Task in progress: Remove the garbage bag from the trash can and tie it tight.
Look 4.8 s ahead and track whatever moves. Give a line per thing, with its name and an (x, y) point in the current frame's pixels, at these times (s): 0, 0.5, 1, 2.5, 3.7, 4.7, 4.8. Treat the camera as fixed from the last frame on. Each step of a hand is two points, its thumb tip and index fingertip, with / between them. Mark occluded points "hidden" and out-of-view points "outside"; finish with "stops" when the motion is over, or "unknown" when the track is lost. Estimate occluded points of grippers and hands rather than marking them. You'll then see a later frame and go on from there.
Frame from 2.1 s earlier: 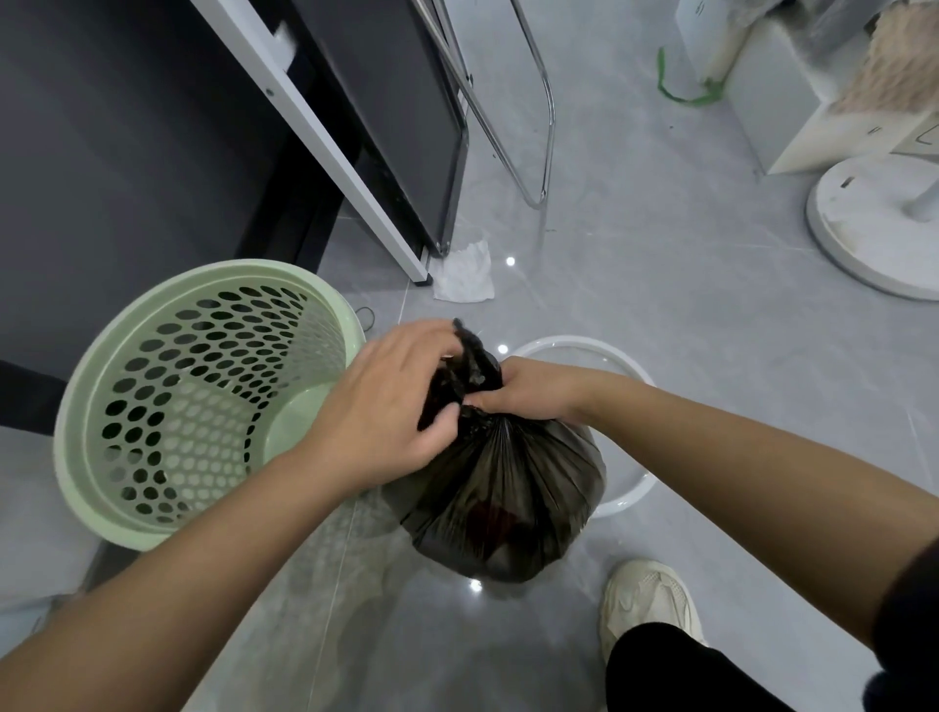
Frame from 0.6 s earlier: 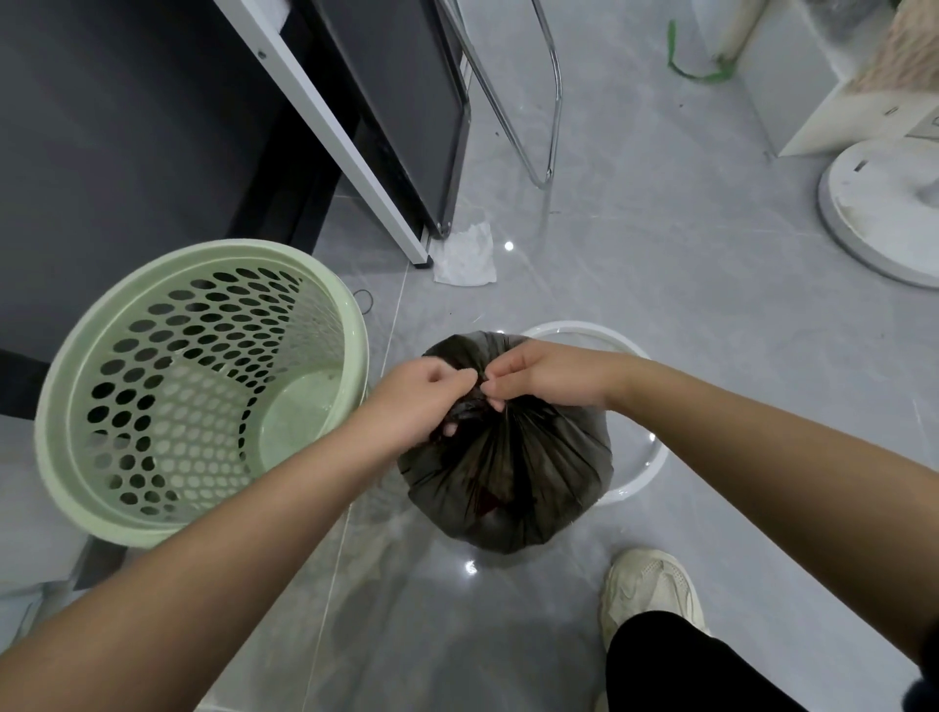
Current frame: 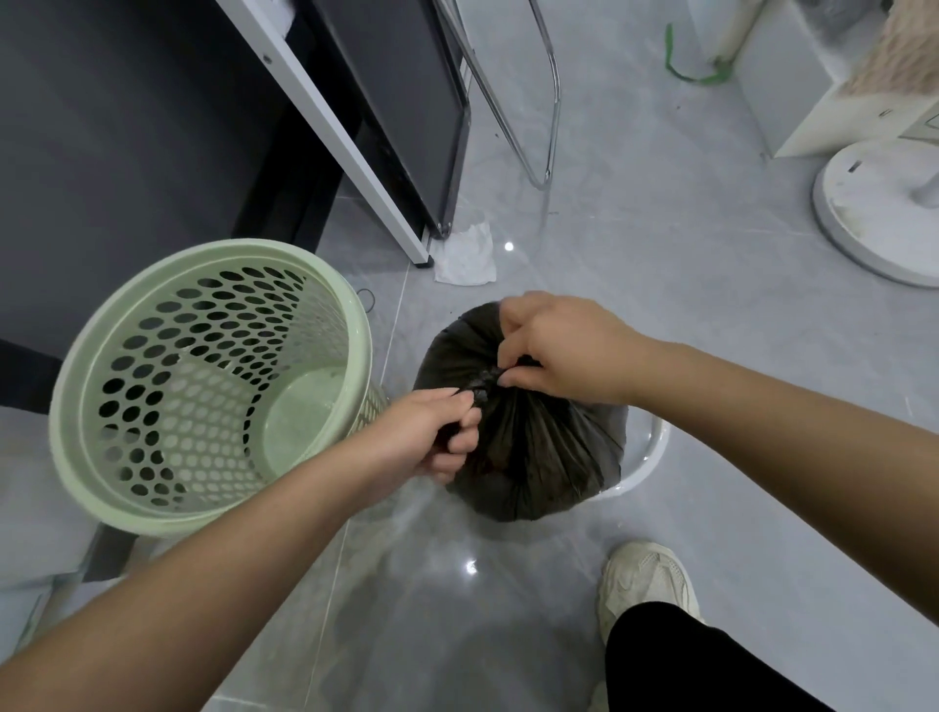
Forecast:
round black garbage bag: (521, 418) (498, 396) (514, 432) (503, 413) (497, 402) stops
left hand: (479, 397)/(468, 425) (500, 422)/(492, 449) (486, 331)/(503, 329) (484, 341)/(484, 351) (487, 361)/(496, 359) (487, 353)/(492, 361) (490, 349)/(493, 356)
right hand: (498, 377)/(503, 373) (500, 388)/(485, 398) (538, 388)/(526, 396) (503, 365)/(497, 357) (497, 360)/(501, 371) (500, 365)/(488, 345) (489, 371)/(480, 350)

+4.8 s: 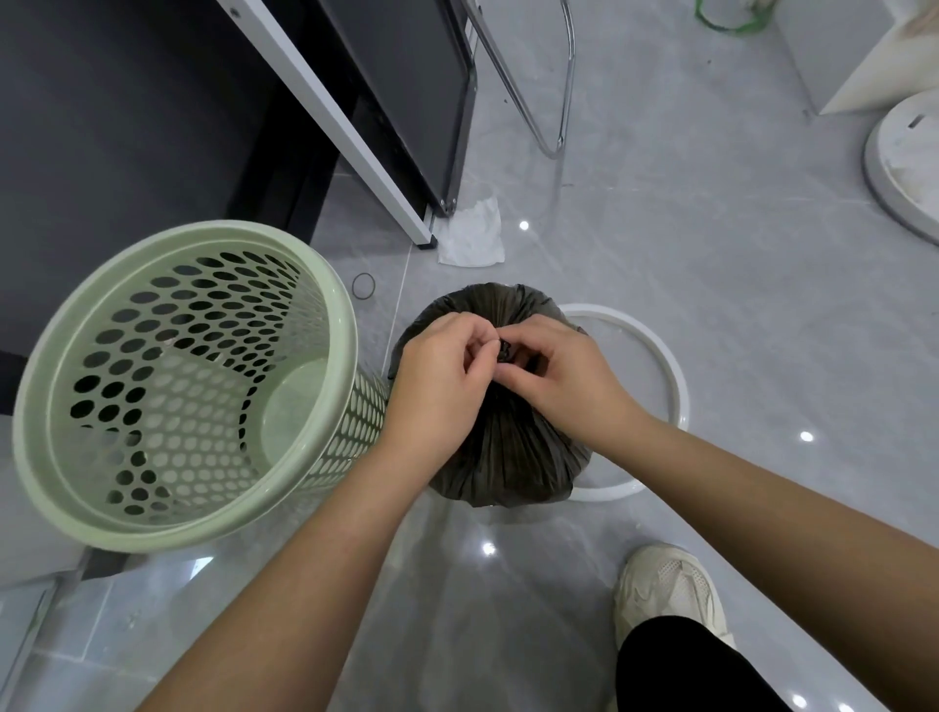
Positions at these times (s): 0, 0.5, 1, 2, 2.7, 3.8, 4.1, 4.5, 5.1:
round black garbage bag: (503, 402) (531, 392) (602, 374) (702, 343) (572, 329) (465, 336) (631, 204) hidden hidden
white plastic trash can ring: (599, 402) (599, 402) (587, 427) (507, 269) (159, 315) (190, 379) (182, 363) stops
left hand: (490, 341)/(495, 348) (455, 329)/(459, 328) (501, 416)/(464, 425) (472, 145)/(447, 131) outside (42, 442)/outside outside unknown
right hand: (490, 365)/(480, 342) (536, 323)/(542, 331) (601, 312)/(613, 326) (777, 180)/(768, 195) (600, 102)/(612, 150) (498, 250)/(508, 266) (805, 7)/(758, 124) unknown

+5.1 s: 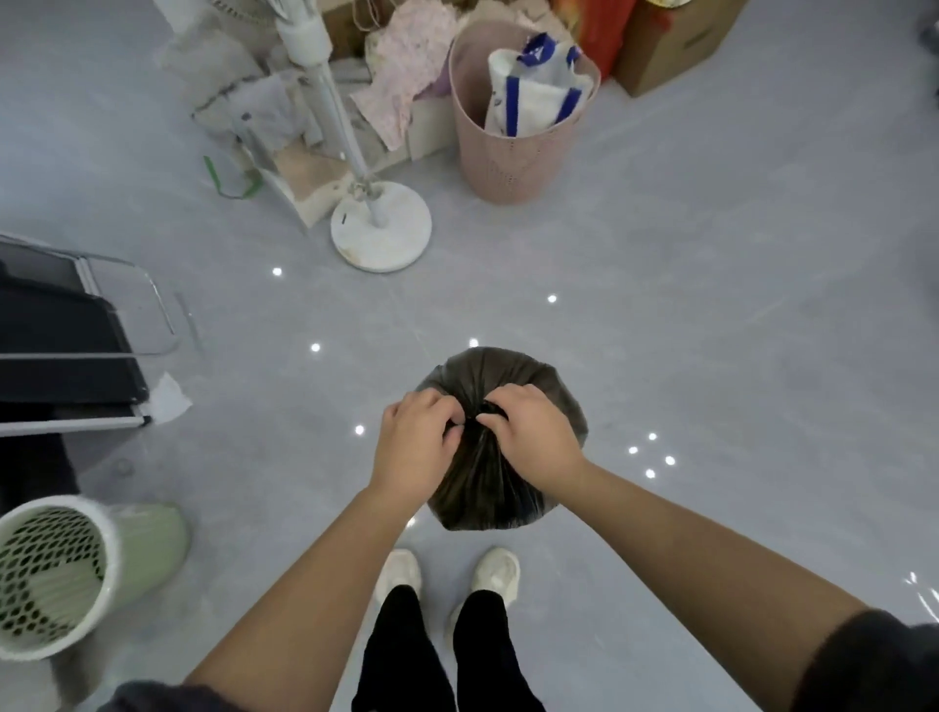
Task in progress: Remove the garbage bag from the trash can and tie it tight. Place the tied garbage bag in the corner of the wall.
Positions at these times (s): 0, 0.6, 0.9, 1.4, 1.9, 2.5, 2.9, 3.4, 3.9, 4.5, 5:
round black garbage bag: (491, 440) (684, 276) (785, 228) (904, 149) outside outside outside outside outside outside outside
left hand: (456, 428)/(460, 422) (706, 232)/(704, 239) (823, 163)/(816, 175) outside outside outside outside outside outside outside outside
right hand: (481, 408)/(487, 411) (739, 228)/(733, 234) (854, 171)/(842, 177) outside outside outside outside outside outside outside outside

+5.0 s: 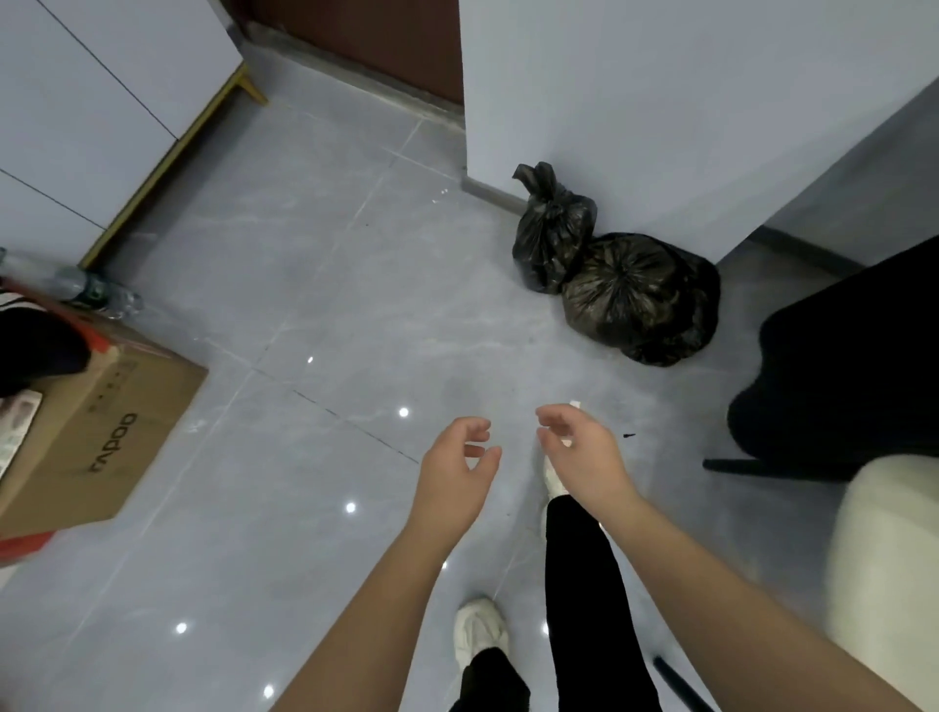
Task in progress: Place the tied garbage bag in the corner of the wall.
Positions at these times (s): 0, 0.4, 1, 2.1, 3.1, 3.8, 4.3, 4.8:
left hand: (497, 447)/(493, 421) (471, 512)/(470, 487) outside/(520, 710) outside outside outside outside outside
right hand: (542, 429)/(534, 412) (526, 477)/(516, 460) (567, 641)/(552, 625) outside outside outside outside outside

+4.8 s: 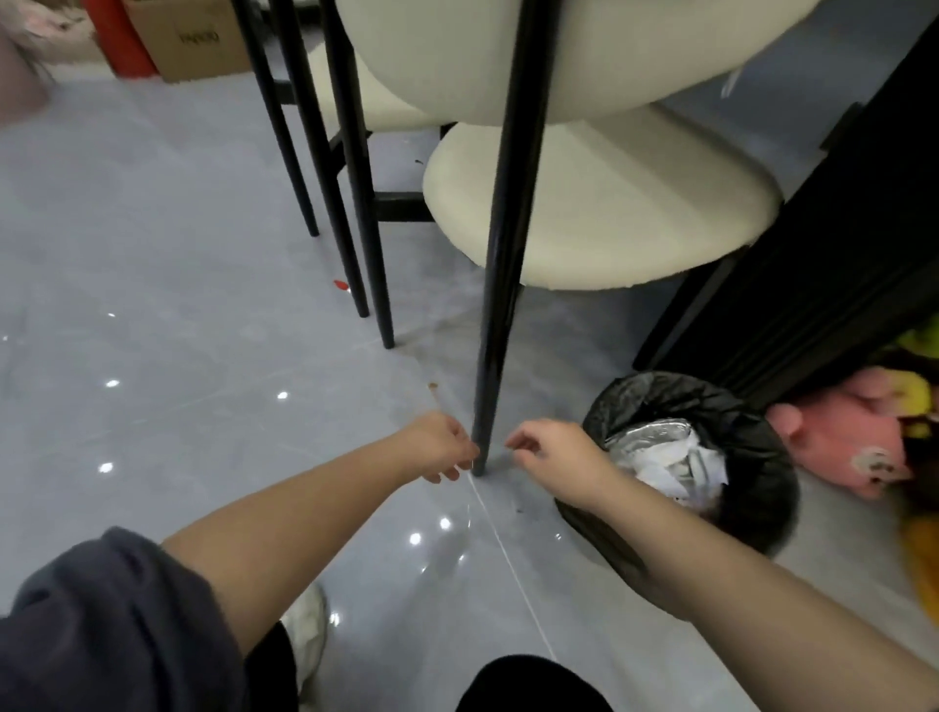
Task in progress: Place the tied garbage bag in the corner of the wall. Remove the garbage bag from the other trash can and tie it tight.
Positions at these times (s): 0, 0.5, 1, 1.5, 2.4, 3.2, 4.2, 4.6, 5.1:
black garbage bag with paper waste: (690, 470) (679, 481) (695, 471) (615, 451) (607, 454) (618, 461) (617, 466) (622, 460) (614, 470)
left hand: (477, 446)/(470, 457) (567, 478)/(569, 492) (570, 431)/(572, 436) (497, 412)/(507, 422) (531, 387)/(523, 406) (542, 366)/(535, 380) (585, 390)/(598, 397) (558, 456)/(568, 423) (603, 417)/(602, 415)
right hand: (518, 451)/(507, 445) (627, 474)/(611, 470) (576, 509)/(601, 476) (733, 508)/(725, 485) (713, 464)/(712, 473) (715, 438)/(738, 456) (619, 397)/(602, 393) (659, 381)/(647, 400) (593, 477)/(607, 451)

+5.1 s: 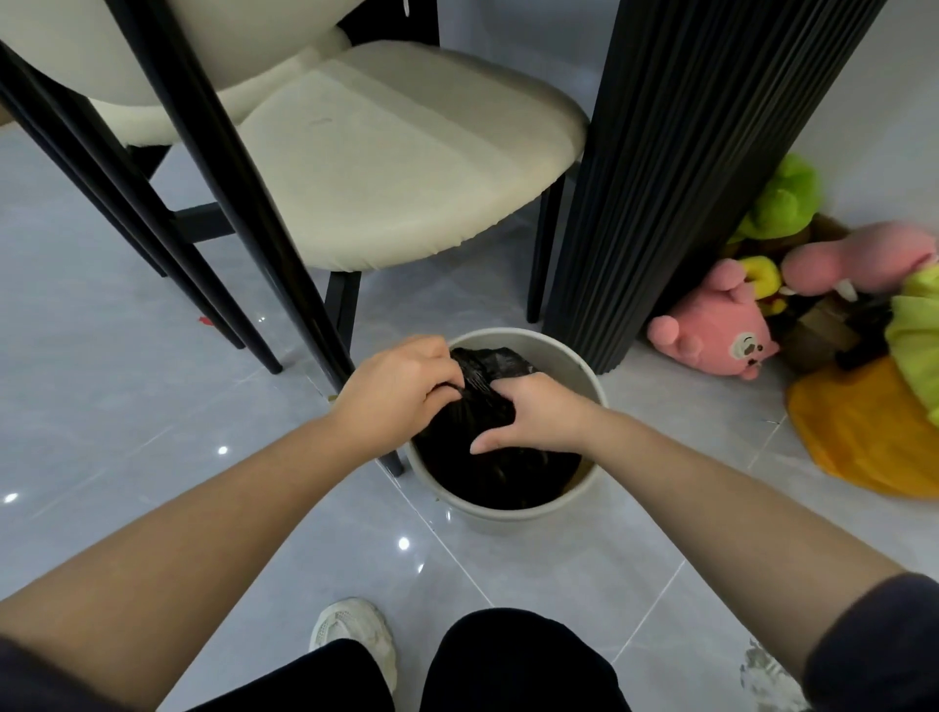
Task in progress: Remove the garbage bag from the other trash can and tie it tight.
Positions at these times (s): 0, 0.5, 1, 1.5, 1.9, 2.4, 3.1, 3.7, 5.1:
black garbage bag with paper waste: (491, 433) (493, 427) (562, 402) (635, 364) (622, 379) (662, 332) (483, 301) (403, 502) (336, 524)
beige plastic trash can: (506, 436) (506, 436) (578, 405) (633, 398) (625, 405) (635, 424) (633, 403) stops
left hand: (458, 385)/(459, 382) (403, 387)/(393, 391) (502, 412)/(497, 410) (587, 397)/(552, 351) (557, 421)/(546, 409) (571, 409)/(546, 401) (506, 306)/(432, 203) (428, 471)/(431, 434) (282, 465)/(293, 474)
right hand: (467, 447)/(484, 415) (497, 396)/(502, 414) (568, 359)/(575, 377) (661, 306)/(666, 330) (646, 304)/(650, 337) (721, 187)/(690, 211) (510, 42)/(499, 117) (368, 387)/(396, 417) (370, 454)/(364, 476)

